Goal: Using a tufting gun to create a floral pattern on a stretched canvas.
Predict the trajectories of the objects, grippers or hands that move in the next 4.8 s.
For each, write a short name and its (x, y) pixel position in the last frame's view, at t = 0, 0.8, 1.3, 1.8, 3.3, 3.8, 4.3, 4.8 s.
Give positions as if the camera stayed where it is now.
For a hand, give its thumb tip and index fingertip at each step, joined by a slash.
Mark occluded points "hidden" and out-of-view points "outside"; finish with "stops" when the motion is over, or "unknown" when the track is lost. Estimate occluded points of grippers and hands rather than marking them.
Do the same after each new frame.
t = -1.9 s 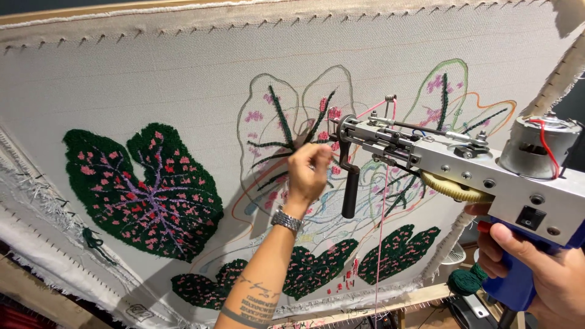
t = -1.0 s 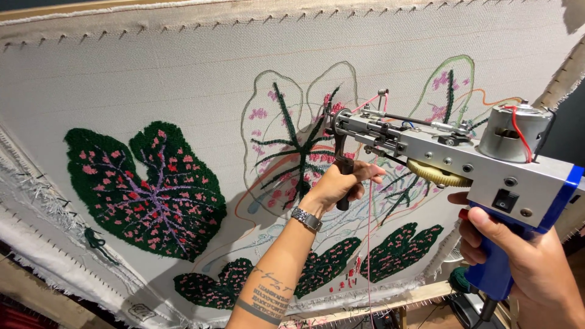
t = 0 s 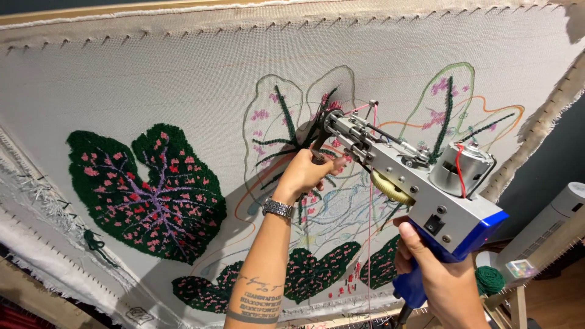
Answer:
silver and blue tufting gun: (419, 186) (418, 183) (459, 198) (503, 205) (480, 186) (460, 180) (414, 185) (409, 180)
left hand: (343, 161)/(338, 165) (342, 152)/(340, 161) (373, 173)/(381, 170) (351, 151)/(351, 150) (380, 179)/(387, 182) (376, 169)/(375, 176) (350, 157)/(343, 162) (344, 151)/(337, 160)
right hand: (404, 229)/(403, 223) (403, 221)/(404, 217) (449, 249)/(444, 228) (504, 265)/(502, 238) (481, 237)/(460, 223) (454, 225)/(441, 214) (400, 228)/(403, 228) (391, 220)/(394, 220)

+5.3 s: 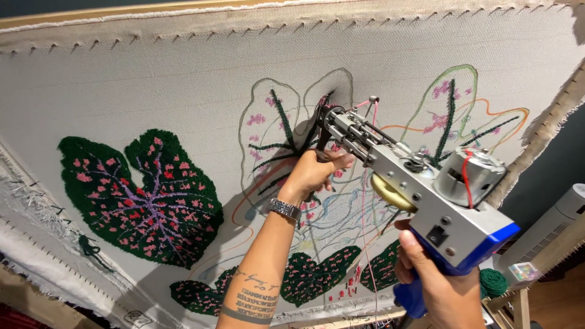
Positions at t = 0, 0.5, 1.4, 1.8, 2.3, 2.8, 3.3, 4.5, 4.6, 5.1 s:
silver and blue tufting gun: (421, 194) (518, 222) (528, 201) (538, 204) (519, 193) (484, 184) (446, 195) (464, 191) (455, 191) (439, 194)
left hand: (354, 160)/(347, 164) (402, 186)/(416, 189) (399, 190)/(413, 190) (405, 187)/(418, 191) (400, 176)/(411, 183) (387, 163)/(397, 169) (366, 163)/(371, 170) (373, 163)/(377, 172) (370, 161)/(374, 171) (361, 160)/(363, 168)
right hand: (406, 238)/(405, 227) (507, 278)/(500, 248) (532, 259)/(500, 248) (546, 262)/(511, 236) (520, 249)/(488, 236) (477, 239)/(461, 225) (437, 248)/(438, 238) (458, 248)/(449, 231) (446, 244)/(443, 230) (424, 240)/(423, 232)

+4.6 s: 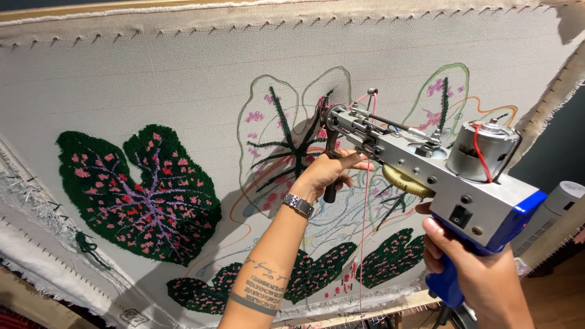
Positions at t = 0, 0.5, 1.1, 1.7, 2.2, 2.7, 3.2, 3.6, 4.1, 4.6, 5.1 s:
silver and blue tufting gun: (437, 178) (424, 182) (426, 171) (469, 183) (501, 196) (494, 194) (485, 193) (475, 189) (455, 181) (421, 183) (414, 175)
left hand: (360, 154)/(364, 163) (352, 153)/(354, 161) (351, 139)/(357, 146) (364, 157)/(372, 146) (329, 124)/(313, 110) (312, 122)/(308, 125) (377, 175)/(379, 174) (382, 174)/(382, 179) (372, 165)/(375, 173) (356, 158)/(357, 165) (349, 153)/(346, 159)
right hand: (428, 224)/(426, 213) (409, 223)/(408, 216) (411, 215)/(413, 207) (460, 230)/(447, 209) (495, 252)/(477, 226) (491, 251)/(472, 226) (485, 247)/(470, 227) (475, 239)/(456, 224) (450, 229)/(438, 215) (410, 227)/(410, 218) (400, 215)/(403, 214)

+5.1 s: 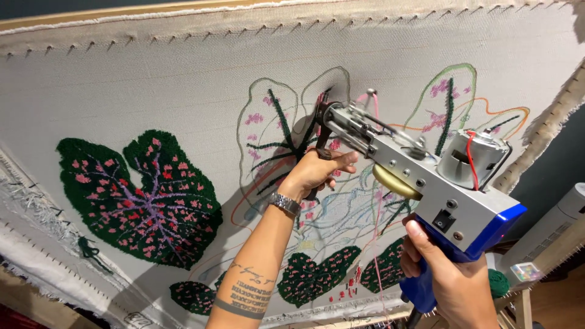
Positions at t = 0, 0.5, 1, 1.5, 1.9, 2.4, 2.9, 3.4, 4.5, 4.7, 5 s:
silver and blue tufting gun: (426, 182) (428, 183) (501, 207) (524, 206) (524, 198) (509, 191) (481, 203) (329, 220) (323, 266) (323, 271) (322, 273)
left hand: (355, 156)/(352, 162) (354, 152)/(353, 160) (390, 177)/(403, 178) (406, 183)/(413, 188) (405, 182)/(405, 189) (396, 178)/(404, 185) (354, 186)/(357, 196) (270, 240)/(274, 247) (263, 272)/(263, 275) (263, 277)/(261, 278) (261, 279)/(258, 279)
right hand: (412, 227)/(414, 224) (411, 227)/(409, 214) (494, 264)/(479, 243) (519, 266)/(497, 245) (520, 256)/(498, 229) (509, 251)/(490, 227) (548, 251)/(485, 210) (345, 133)/(344, 129) (335, 134)/(338, 130) (328, 134)/(334, 130) (332, 130)/(340, 126)

